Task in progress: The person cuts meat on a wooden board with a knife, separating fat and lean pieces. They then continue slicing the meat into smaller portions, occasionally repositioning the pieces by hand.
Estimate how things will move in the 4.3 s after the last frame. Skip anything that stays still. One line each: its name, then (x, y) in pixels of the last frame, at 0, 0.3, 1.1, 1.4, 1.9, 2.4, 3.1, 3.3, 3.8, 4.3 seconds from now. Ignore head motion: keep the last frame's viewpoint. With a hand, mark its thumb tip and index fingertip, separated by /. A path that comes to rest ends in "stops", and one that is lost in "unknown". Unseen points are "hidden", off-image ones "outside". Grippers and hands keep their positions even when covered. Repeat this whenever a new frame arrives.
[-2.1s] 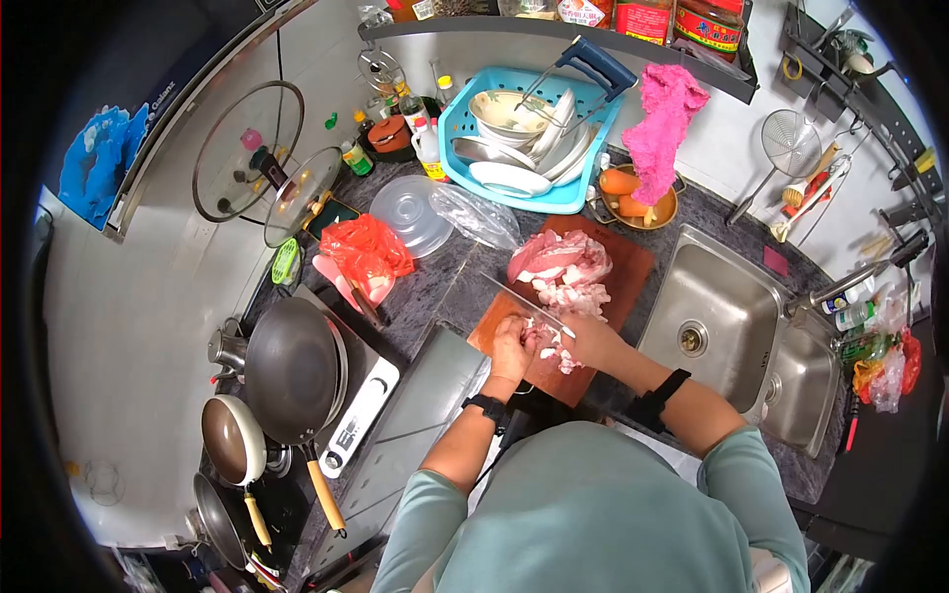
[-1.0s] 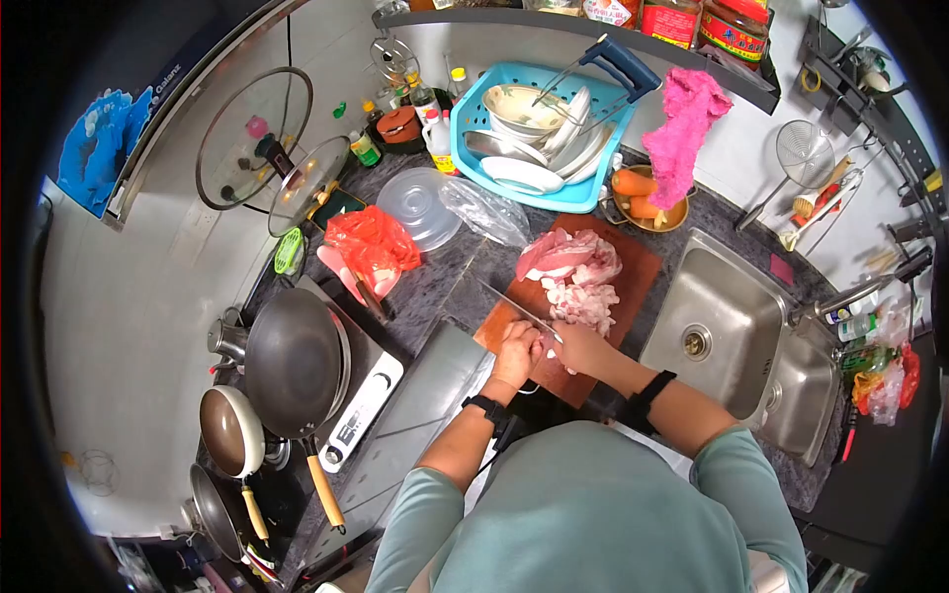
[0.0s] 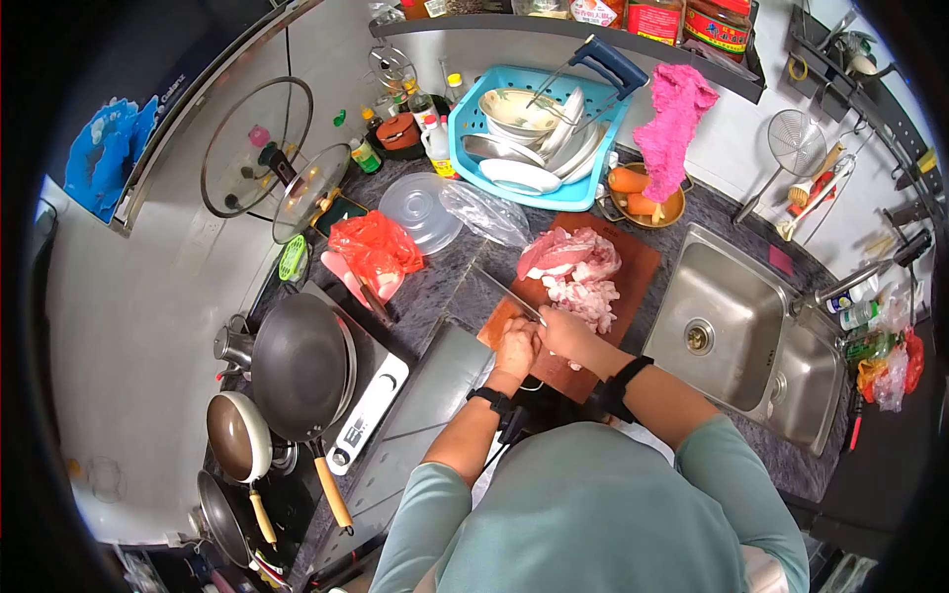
steel cleaver: (509, 294) (522, 280) (565, 333) (568, 294) (574, 346) (570, 344) (569, 308) (563, 307) (564, 330) (507, 300)
small piece of lean pork: hidden hidden hidden hidden (540, 246) (535, 262) (543, 327) (545, 332) (543, 336) (531, 334)
bunch of chopped pork fat: (558, 350) (572, 352) (577, 311) (585, 294) stops
left hand: (536, 337)/(536, 331) (536, 343)/(538, 338) (497, 334)/(496, 333) (501, 313)/(499, 312) (530, 254)/(525, 246) (535, 263)/(527, 258) (537, 326)/(528, 327) (538, 331)/(534, 322) (539, 337)/(539, 328) (532, 338)/(532, 330)
right hand: (540, 326)/(544, 320) (555, 316)/(556, 308) (609, 348)/(609, 341) (603, 322)/(606, 321) (621, 368)/(622, 356) (616, 367)/(616, 355) (601, 343)/(602, 330) (597, 343)/(597, 329) (604, 360)/(604, 349) (545, 328)/(549, 322)

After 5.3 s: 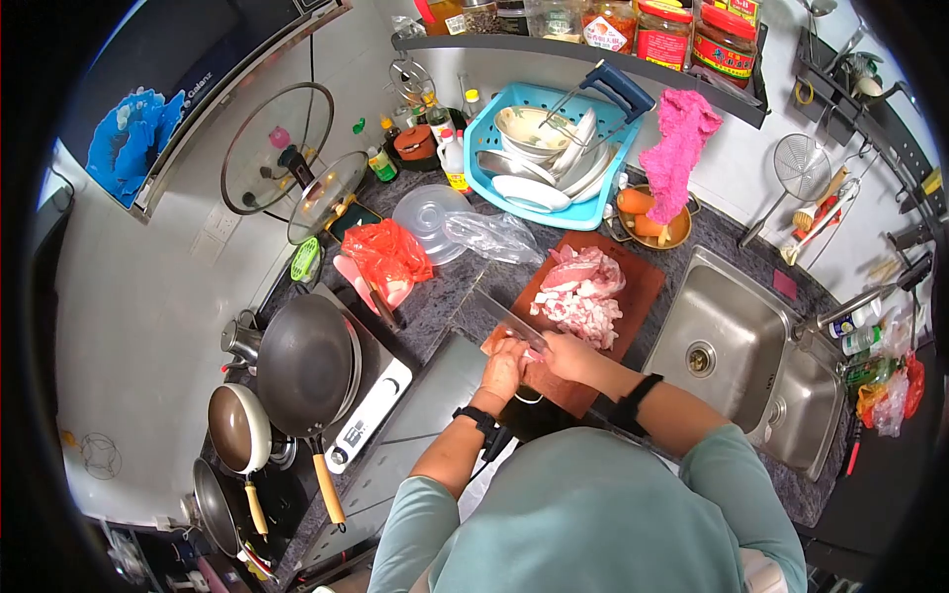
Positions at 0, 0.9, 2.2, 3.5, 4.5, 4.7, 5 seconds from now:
steel cleaver: (507, 319) (538, 306) (532, 320) (534, 313) (545, 322) (565, 342) (550, 336)
small piece of lean pork: (528, 354) (532, 341) (543, 342) (542, 349) (540, 347) stops
left hand: (527, 358)/(527, 346) (521, 365)/(519, 356) (542, 358)/(553, 347) (545, 367)/(543, 356) (537, 362)/(542, 346) (532, 357)/(533, 342) (535, 357)/(532, 339)
right hand: (545, 352)/(547, 346) (568, 339)/(571, 331) (573, 353)/(570, 346) (564, 346)/(566, 340) (584, 360)/(582, 353) (606, 377)/(605, 372) (594, 372)/(592, 367)

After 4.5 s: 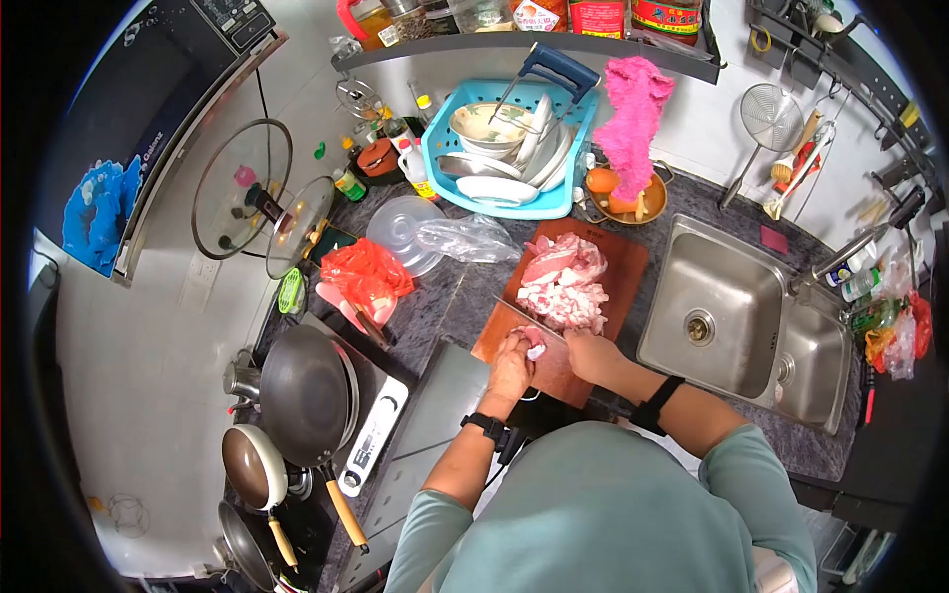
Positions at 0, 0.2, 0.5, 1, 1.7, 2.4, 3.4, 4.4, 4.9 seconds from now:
steel cleaver: (529, 317) (552, 334) (536, 332) (501, 313) (538, 339) (543, 338) (518, 318) (549, 337) (514, 326)
right hand: (575, 350)/(572, 343) (599, 364)/(598, 359) (585, 362)/(583, 356) (544, 338)/(545, 334) (587, 368)/(586, 362) (591, 365)/(590, 361) (559, 353)/(557, 347) (601, 367)/(598, 358) (562, 350)/(561, 346)

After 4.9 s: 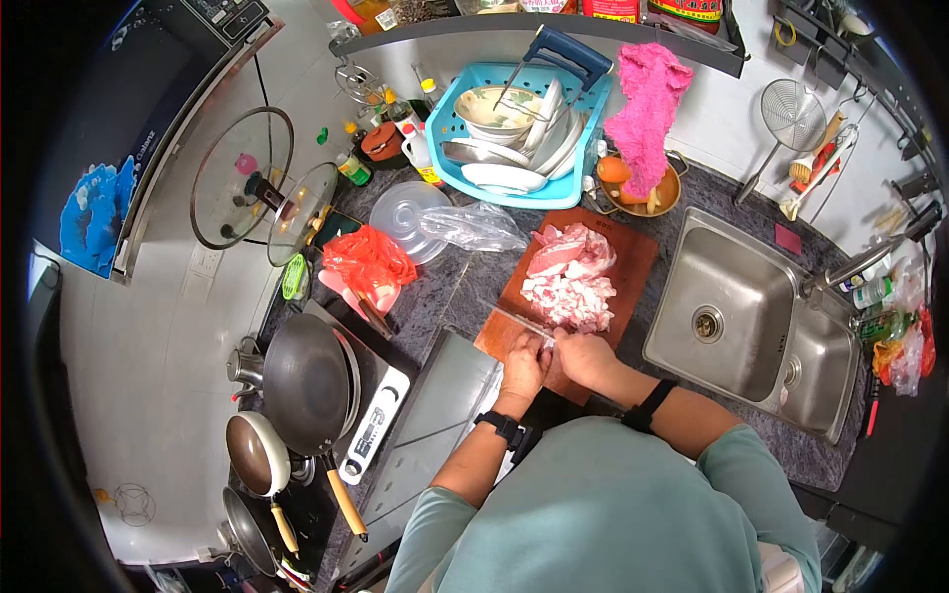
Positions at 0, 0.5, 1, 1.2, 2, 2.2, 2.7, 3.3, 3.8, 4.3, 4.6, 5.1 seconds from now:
steel cleaver: (517, 320) (532, 333) (516, 319) (532, 329) (527, 322) (495, 306) (529, 325) (534, 303) (540, 322) (497, 306) (524, 316) (514, 313)
small piece of lean pork: (541, 345) (538, 349) (533, 346) (533, 346) (535, 344) (530, 343) (542, 348) (543, 344) (540, 338) (523, 332) (530, 338) (528, 339)
left hand: (545, 349)/(544, 339) (539, 357)/(546, 345) (517, 337)/(514, 328) (520, 340)/(519, 331) (527, 333)/(525, 327) (527, 334)/(523, 328) (532, 334)/(526, 329) (530, 345)/(528, 334) (538, 344)/(537, 330) (535, 353)/(536, 342) (524, 332)/(522, 324) (527, 336)/(529, 328)
right hand: (566, 347)/(565, 342) (584, 361)/(581, 351) (559, 345)/(560, 341) (582, 354)/(578, 350) (574, 348)/(571, 342) (547, 335)/(544, 326) (578, 347)/(575, 341) (571, 334)/(571, 325) (589, 351)/(587, 336) (546, 330)/(544, 323) (569, 341)/(569, 334) (564, 341)/(561, 330)

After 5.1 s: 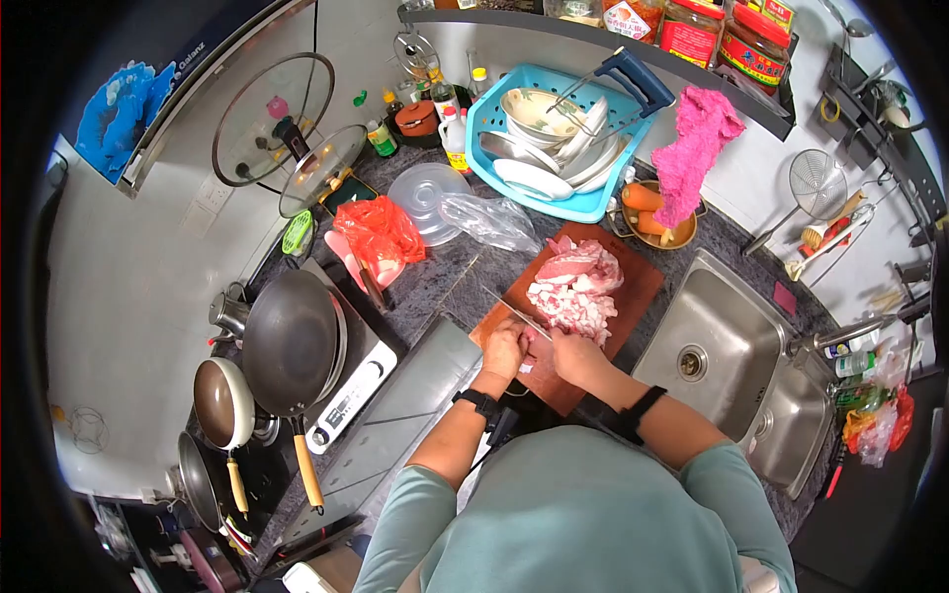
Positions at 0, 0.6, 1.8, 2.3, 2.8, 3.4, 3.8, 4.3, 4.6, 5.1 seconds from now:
steel cleaver: (517, 313) (542, 325) (537, 332) (533, 319) (540, 332) (547, 335) (546, 319) (532, 319) (530, 313) (541, 332)
right hand: (561, 350)/(559, 339) (569, 372)/(574, 359) (568, 379)/(572, 372) (563, 360)/(564, 353) (568, 380)/(569, 372) (573, 388)/(574, 380) (570, 368)/(572, 360) (556, 368)/(559, 362) (557, 362)/(559, 357) (570, 379)/(571, 374)

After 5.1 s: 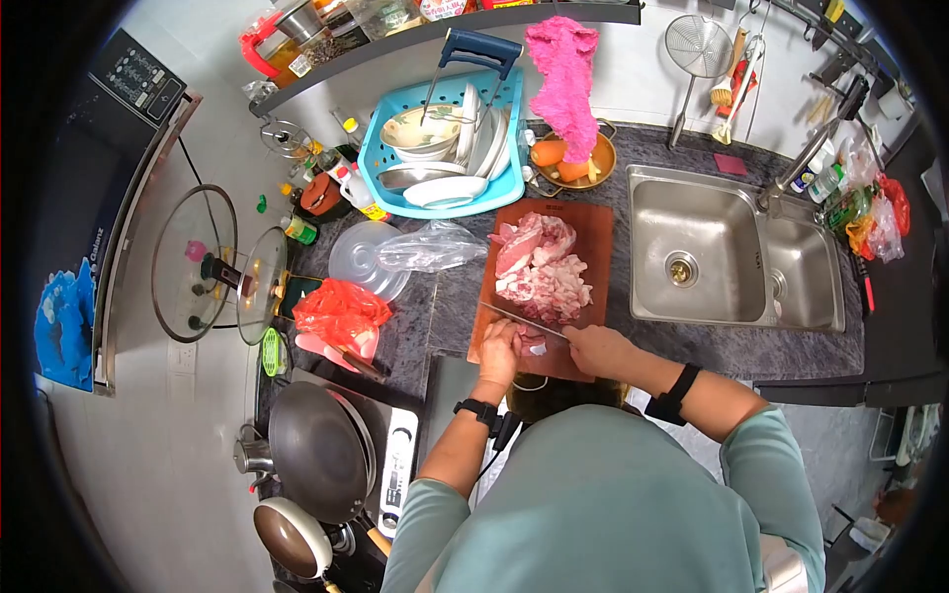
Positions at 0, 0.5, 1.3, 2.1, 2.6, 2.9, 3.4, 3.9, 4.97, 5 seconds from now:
steel cleaver: (525, 320) (510, 313) (494, 306) (489, 314) (539, 308) (524, 315) (478, 306) (519, 301) (533, 308) (537, 309)
left hand: (515, 335)/(518, 327) (512, 336)/(511, 331) (522, 334)/(522, 327) (520, 335)/(520, 330) (513, 336)/(512, 329) (516, 331)/(514, 326) (519, 334)/(519, 331) (537, 348)/(531, 336) (520, 350)/(518, 332) (520, 349)/(518, 331)
right hand: (576, 347)/(574, 342) (560, 338)/(559, 334) (541, 332)/(542, 327) (542, 336)/(540, 330) (585, 330)/(584, 322) (576, 340)/(575, 333) (526, 327)/(528, 322) (570, 322)/(569, 322) (576, 332)/(578, 324) (581, 333)/(582, 326)

